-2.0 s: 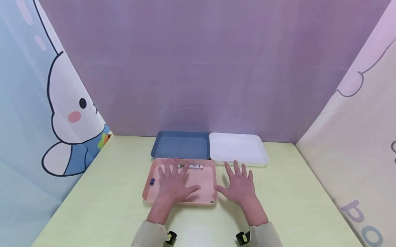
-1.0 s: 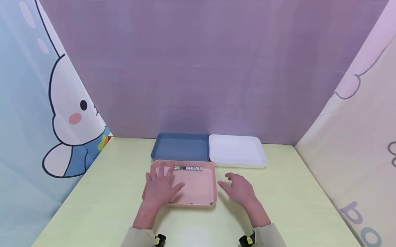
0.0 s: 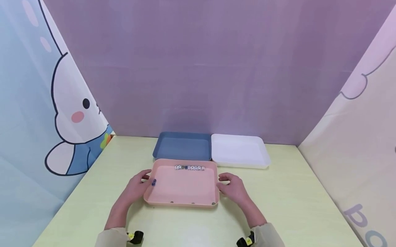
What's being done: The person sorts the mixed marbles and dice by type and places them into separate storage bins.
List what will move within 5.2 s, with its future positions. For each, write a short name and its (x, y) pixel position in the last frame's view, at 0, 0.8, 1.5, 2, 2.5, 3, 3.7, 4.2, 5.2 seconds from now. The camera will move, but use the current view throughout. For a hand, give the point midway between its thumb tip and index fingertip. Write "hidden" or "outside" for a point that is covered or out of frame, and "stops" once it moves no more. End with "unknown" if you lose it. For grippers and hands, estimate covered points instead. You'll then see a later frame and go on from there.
pink tray: (183, 183) (187, 183) (199, 183) (207, 184) (212, 183) stops
left hand: (150, 174) (154, 175) (166, 174) (174, 174) (179, 174) (179, 175) (180, 175) (180, 174) (199, 166)
right hand: (216, 181) (220, 180) (232, 181) (240, 181) (245, 182) (244, 182) (244, 183) stops

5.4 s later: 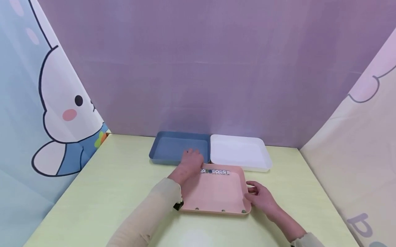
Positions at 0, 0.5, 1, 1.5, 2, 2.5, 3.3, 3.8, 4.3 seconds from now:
white die: (201, 172) (203, 170) (205, 169) (207, 169) (208, 152) (207, 146) (208, 145) (206, 152) (206, 152)
left hand: (198, 169) (197, 168) (198, 171) (204, 170) (206, 154) (205, 146) stops

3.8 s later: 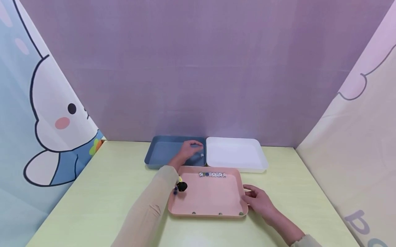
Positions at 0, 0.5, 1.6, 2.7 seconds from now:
left hand: (202, 147) (202, 149) (196, 173) (199, 177)

